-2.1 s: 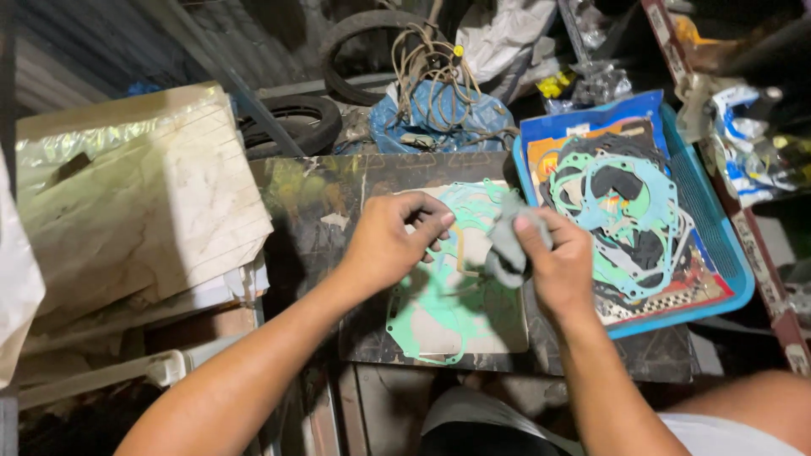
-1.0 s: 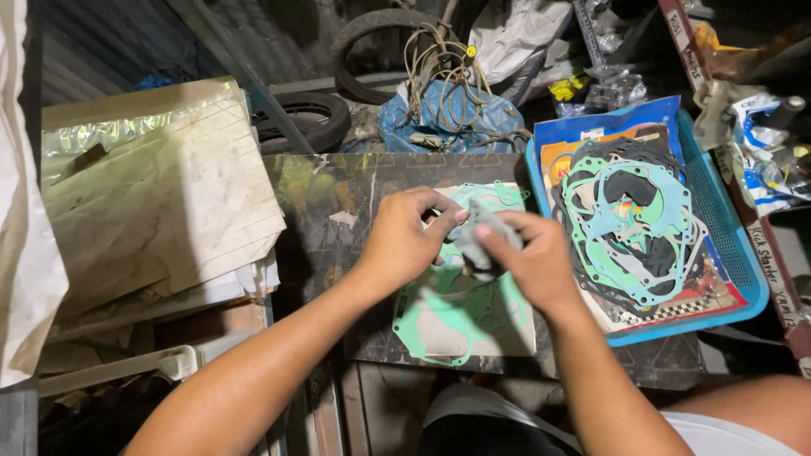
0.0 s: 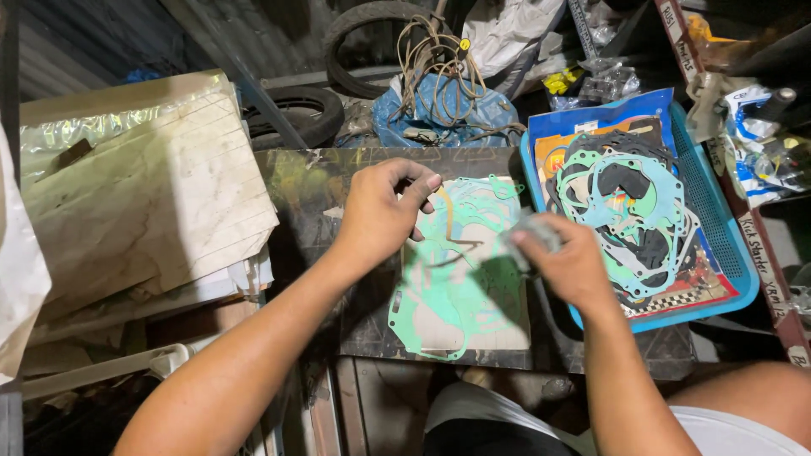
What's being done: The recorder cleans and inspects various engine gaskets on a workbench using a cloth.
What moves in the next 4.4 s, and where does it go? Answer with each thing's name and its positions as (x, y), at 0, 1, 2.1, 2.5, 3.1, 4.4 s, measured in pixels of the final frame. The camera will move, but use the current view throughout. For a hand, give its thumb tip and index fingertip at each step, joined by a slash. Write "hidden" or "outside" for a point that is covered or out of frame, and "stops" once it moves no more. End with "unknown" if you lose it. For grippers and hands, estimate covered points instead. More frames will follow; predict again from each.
grey cloth: (530, 238) (514, 247) (485, 248) (541, 231) (563, 228) (538, 241)
thin yellow gasket: (444, 231) (464, 256) (444, 258) (450, 250) (453, 239) (453, 221)
left hand: (431, 180)/(434, 189) (460, 250)/(451, 247) (449, 237)/(444, 234) (439, 224)/(440, 225) (427, 207)/(431, 212) (426, 197)/(426, 206)
right hand: (516, 241)/(518, 235) (494, 261)/(497, 253) (480, 259)/(473, 246) (569, 217)/(525, 226) (573, 216)/(554, 216) (532, 234)/(531, 230)

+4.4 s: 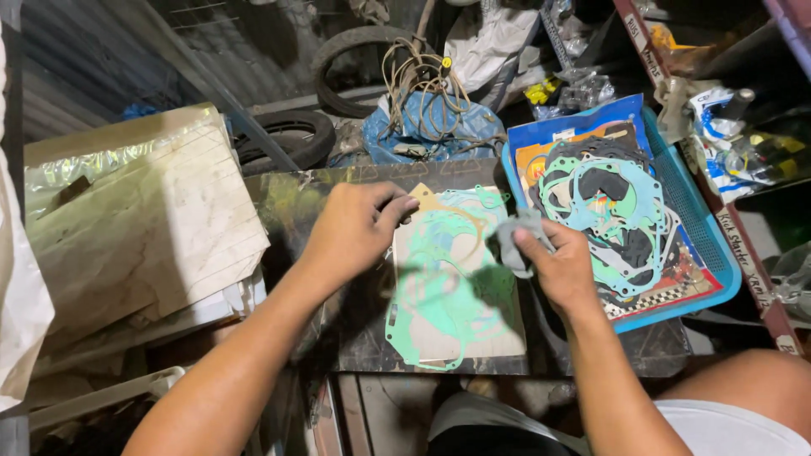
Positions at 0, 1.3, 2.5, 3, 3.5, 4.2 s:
grey cloth: (520, 241) (545, 270) (483, 283) (464, 289) (537, 248) (487, 212)
thin yellow gasket: (441, 228) (451, 252) (631, 215) stops
pale blue-green gasket with wide plate: hidden hidden (452, 257) (433, 264) (456, 245) (478, 234)
left hand: (406, 205)/(407, 214) (441, 216)/(445, 217) (419, 276)/(408, 268) (412, 289)/(412, 285) (424, 224)/(425, 221) (457, 225)/(455, 220)
right hand: (513, 234)/(512, 231) (538, 267)/(543, 276) (479, 273)/(485, 249) (463, 280)/(472, 261) (546, 228)/(552, 208) (511, 225)/(507, 208)

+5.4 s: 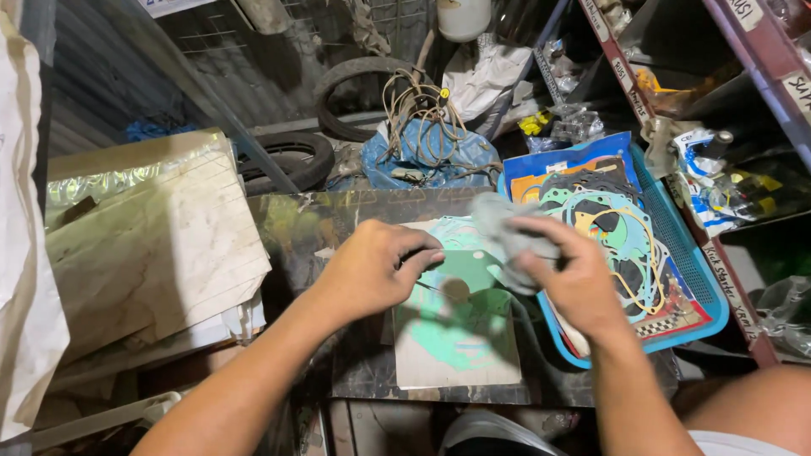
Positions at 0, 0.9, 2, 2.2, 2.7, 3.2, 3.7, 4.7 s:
grey cloth: (511, 241) (474, 241) (521, 261) (546, 258) (493, 251) (531, 218) (517, 247) (473, 247)
pale blue-green gasket with wide plate: (463, 279) (455, 276) (451, 249) (455, 245) (453, 270) (465, 239) (467, 232) (447, 262)
left hand: (432, 255)/(438, 257) (434, 255)/(433, 256) (398, 207)/(403, 213) (393, 211)/(396, 209) (436, 260)/(420, 261) (427, 252)/(423, 259) (413, 230)/(412, 250) (426, 239)/(435, 237)
right hand: (511, 253)/(507, 230) (479, 254)/(477, 245) (508, 266)/(504, 267) (540, 267)/(534, 273) (496, 260)/(490, 255) (532, 245)/(535, 206) (517, 241)/(508, 236) (474, 253)/(477, 248)

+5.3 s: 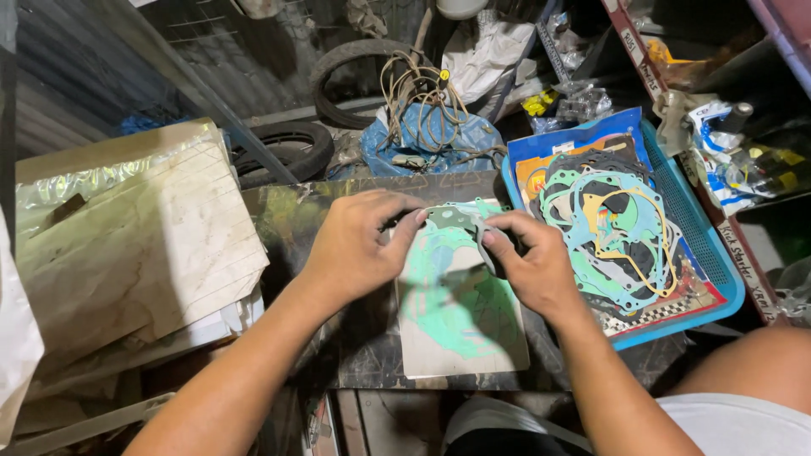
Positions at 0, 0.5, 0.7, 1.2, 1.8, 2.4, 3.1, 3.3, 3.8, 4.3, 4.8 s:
grey cloth: (492, 243) (481, 244) (544, 232) (487, 235) (503, 239) (527, 217) (588, 246) (589, 266) (641, 266) (596, 265) (603, 276)
pale blue-green gasket with wide plate: (450, 234) (449, 254) (456, 238) (449, 250) (453, 241) (459, 234) (482, 227) (526, 219) (605, 212) (596, 216) (596, 216)
left hand: (414, 213)/(423, 216) (423, 228)/(420, 226) (408, 216)/(409, 214) (422, 224)/(427, 221) (424, 230)/(427, 228) (425, 221)/(429, 224) (465, 224)/(464, 214) (527, 222)/(526, 215) (616, 287)/(639, 264) (572, 288)/(562, 251) (580, 293)/(580, 276)
right hand: (486, 236)/(481, 229) (502, 237)/(500, 229) (548, 221)/(541, 220) (488, 232)/(487, 226) (487, 250)/(490, 245) (512, 233)/(515, 212) (593, 254)/(598, 231) (595, 241)/(582, 239) (647, 248)/(637, 256) (593, 262)/(594, 256) (609, 270)/(610, 270)

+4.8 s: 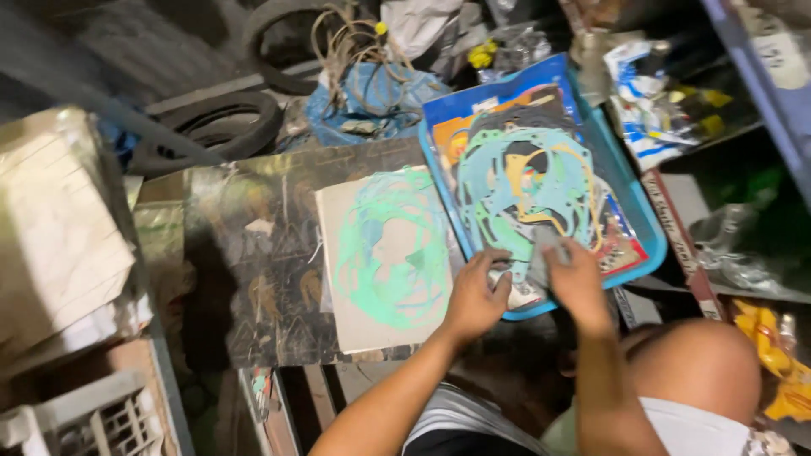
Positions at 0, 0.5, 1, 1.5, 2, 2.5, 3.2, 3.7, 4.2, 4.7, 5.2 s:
grey cloth: (544, 253) (415, 297) (426, 302) (421, 305) (422, 299) (467, 203) (370, 262) (381, 227) (329, 266) (403, 202) (412, 235)
green gasket with wide plate: hidden (389, 263) (389, 263) (391, 252) (358, 238) (375, 234) (333, 252) (328, 238) (322, 281) (331, 269) (350, 265)
left hand: (510, 277)/(511, 259) (378, 312)/(357, 291) (377, 296)/(349, 294) (371, 290)/(368, 294) (328, 277)/(313, 260) (314, 236)/(329, 220) (298, 265)/(307, 225) (286, 250)/(292, 238) (286, 256)/(294, 238) (266, 252)/(268, 248) (267, 239)/(271, 238)
right hand: (547, 247)/(552, 246) (418, 296)/(407, 276) (423, 275)/(431, 263) (424, 273)/(426, 269) (430, 262)/(428, 260) (463, 210)/(499, 145) (362, 257)/(342, 231) (419, 178)/(468, 115) (325, 275)/(321, 259) (428, 192)/(423, 171) (417, 258)/(411, 235)

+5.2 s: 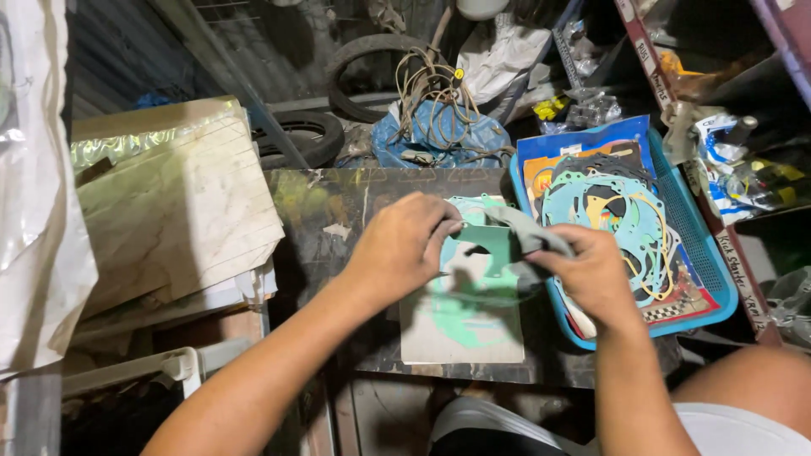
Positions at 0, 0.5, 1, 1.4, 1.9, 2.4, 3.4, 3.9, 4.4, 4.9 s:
grey cloth: (532, 243) (531, 239) (512, 253) (494, 256) (602, 229) (525, 246) (573, 222) (516, 241) (569, 238) (495, 263)
green gasket with wide plate: (482, 260) (490, 249) (485, 266) (485, 275) (495, 234) (487, 230) (477, 238) (471, 242) (482, 236) (474, 266)
left hand: (454, 223)/(452, 223) (461, 228)/(461, 220) (464, 260)/(459, 260) (465, 262)/(456, 262) (462, 230)/(451, 246) (460, 222)/(455, 240) (442, 228)/(433, 238) (443, 233)/(439, 235) (437, 227)/(428, 226) (442, 268)/(444, 263)
right hand: (534, 263)/(531, 243) (508, 252)/(518, 244) (513, 269)/(509, 267) (485, 262)/(481, 244) (633, 230)/(640, 220) (536, 244)/(528, 232) (561, 210)/(547, 214) (507, 254)/(503, 246) (547, 242)/(547, 237) (500, 274)/(487, 259)

